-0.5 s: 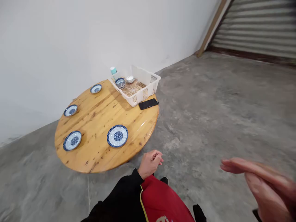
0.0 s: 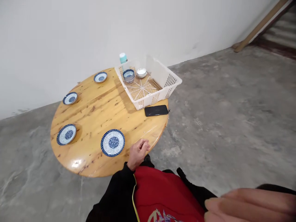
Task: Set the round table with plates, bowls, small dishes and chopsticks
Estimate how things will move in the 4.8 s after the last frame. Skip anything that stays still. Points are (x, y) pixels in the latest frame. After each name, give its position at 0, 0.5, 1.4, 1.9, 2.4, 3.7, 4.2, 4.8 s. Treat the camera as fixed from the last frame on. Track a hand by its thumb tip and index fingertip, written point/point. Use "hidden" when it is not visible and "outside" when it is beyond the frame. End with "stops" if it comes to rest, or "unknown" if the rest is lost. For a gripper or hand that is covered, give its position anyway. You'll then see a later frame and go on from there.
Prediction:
blue and white patterned bowl: (129, 74) (129, 74) (129, 77) (124, 76) (115, 74) (99, 103) (98, 103) (104, 123)
left hand: (149, 142)/(150, 144) (129, 90)/(130, 90) (128, 78)/(127, 80) unknown

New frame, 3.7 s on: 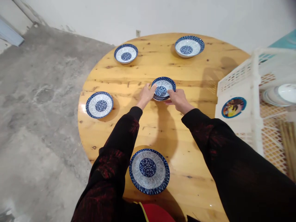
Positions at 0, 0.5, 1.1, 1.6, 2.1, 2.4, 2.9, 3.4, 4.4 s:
blue and white patterned bowl: (163, 87) (164, 88) (164, 140) (153, 171) (151, 171) (153, 171) (153, 173) (152, 172) (150, 167)
left hand: (156, 84)/(154, 86) (153, 85)/(155, 84) (147, 137)/(147, 134) (142, 171)/(143, 164) (134, 170)/(137, 168) (127, 176)/(130, 174) (129, 177)/(131, 174) (129, 178)/(131, 174) outside

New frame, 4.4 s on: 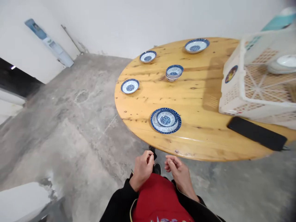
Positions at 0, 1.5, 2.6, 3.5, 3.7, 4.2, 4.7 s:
blue and white patterned bowl: (174, 72) (174, 72) (150, 68) (130, 83) stops
left hand: (151, 155)/(154, 156) (132, 76)/(133, 77) (145, 66)/(149, 67) (126, 82)/(131, 84) (126, 82)/(130, 84) (125, 76)/(129, 78) (134, 68)/(137, 70)
right hand: (166, 157)/(166, 158) (160, 81)/(159, 83) (150, 76)/(148, 76) (130, 87)/(130, 90) (130, 88)/(131, 91) (130, 88)/(130, 91) (133, 83)/(133, 88)

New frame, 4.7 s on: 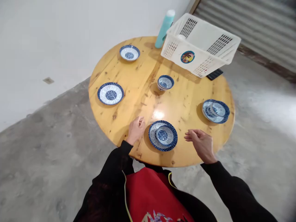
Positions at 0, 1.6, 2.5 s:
blue and white patterned bowl: (166, 82) (165, 81) (109, 93)
left hand: (143, 122)/(145, 119) (157, 84)/(157, 79) (103, 91)/(105, 93)

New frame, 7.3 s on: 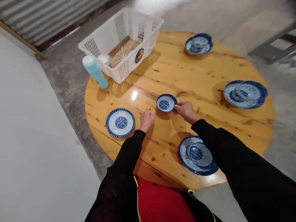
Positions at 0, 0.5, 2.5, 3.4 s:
blue and white patterned bowl: hidden (142, 118) (123, 125) (118, 125)
left hand: (154, 112)/(153, 111) (134, 121)/(136, 124) (116, 123)/(118, 122) (114, 134)/(117, 137)

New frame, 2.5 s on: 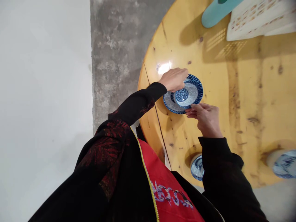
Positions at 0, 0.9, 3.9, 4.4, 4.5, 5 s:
blue and white patterned bowl: (186, 94) (192, 94) stops
left hand: (177, 85)/(181, 85) (181, 99)/(176, 104) outside outside outside outside
right hand: (191, 106)/(190, 109) (177, 143)/(169, 147) unknown

